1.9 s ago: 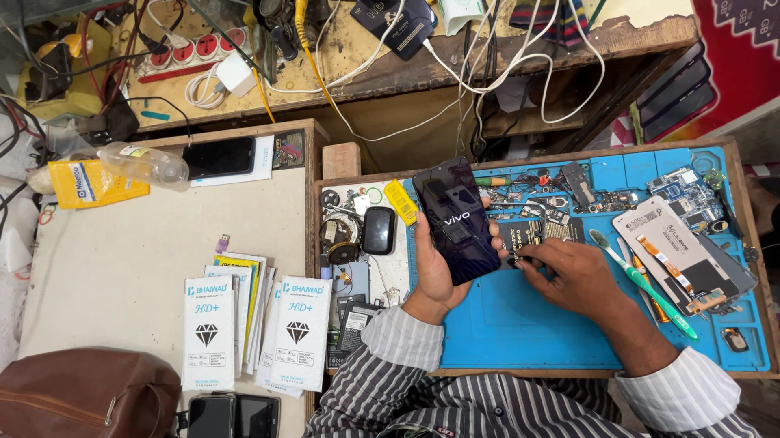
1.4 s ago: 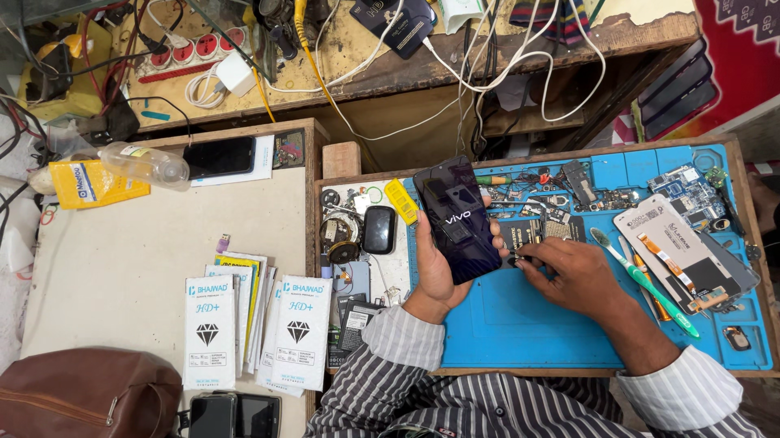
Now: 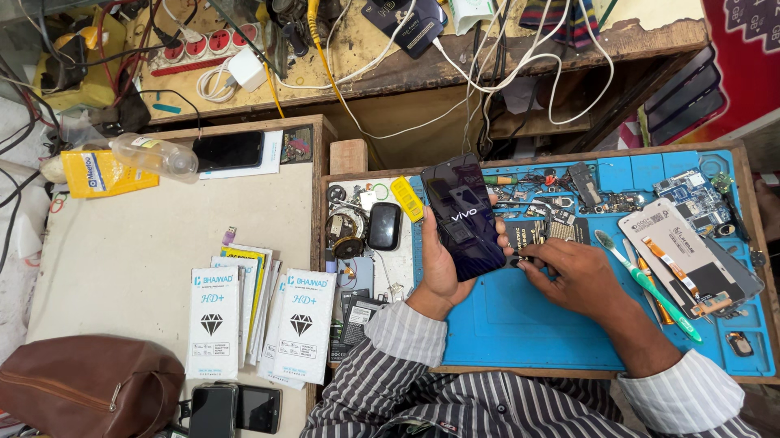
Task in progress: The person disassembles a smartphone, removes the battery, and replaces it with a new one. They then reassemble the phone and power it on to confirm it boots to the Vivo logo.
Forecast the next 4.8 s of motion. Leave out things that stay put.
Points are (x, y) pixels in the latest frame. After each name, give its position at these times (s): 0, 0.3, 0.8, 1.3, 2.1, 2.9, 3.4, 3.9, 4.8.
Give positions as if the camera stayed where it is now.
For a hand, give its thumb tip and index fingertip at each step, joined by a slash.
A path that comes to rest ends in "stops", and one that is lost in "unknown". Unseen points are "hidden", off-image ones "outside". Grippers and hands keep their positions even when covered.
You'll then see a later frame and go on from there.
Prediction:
right hand: (521, 267)/(523, 255) (520, 266)/(522, 254) (518, 267)/(518, 254) (519, 267)/(517, 252) (521, 266)/(521, 252) outside outside (524, 245)/(519, 222) (517, 261)/(514, 235)

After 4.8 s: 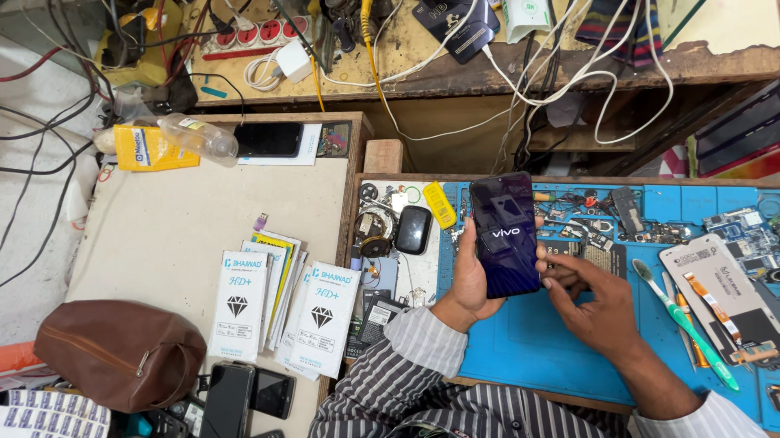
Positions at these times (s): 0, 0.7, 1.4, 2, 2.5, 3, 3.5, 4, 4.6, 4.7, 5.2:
dark Vivo smartphone: (506, 235) (502, 236) (501, 236) (501, 233) (503, 233) (504, 227) (508, 228) (523, 238) stops
left hand: (463, 216)/(535, 219) (459, 218)/(533, 222) (456, 218)/(532, 219) (458, 215)/(531, 222) (459, 215)/(532, 221) (464, 216)/(534, 221) (468, 216)/(536, 222) (483, 225)/(549, 234) stops
right hand: (546, 282)/(545, 255) (546, 283)/(541, 262) (546, 284)/(541, 262) (543, 281)/(539, 259) (542, 280)/(540, 261) (550, 277)/(548, 264) (531, 302)/(533, 278) (528, 302)/(521, 276) (535, 298)/(520, 278) (535, 297)/(519, 277) (523, 301)/(516, 270)

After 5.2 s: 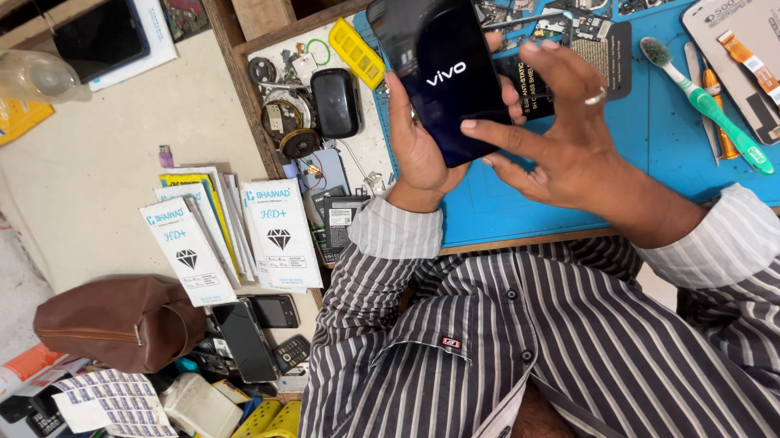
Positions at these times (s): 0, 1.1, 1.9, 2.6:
right hand: (476, 156)/(454, 125) (494, 140)/(472, 120) (483, 157)/(476, 124) (487, 155)/(476, 125)

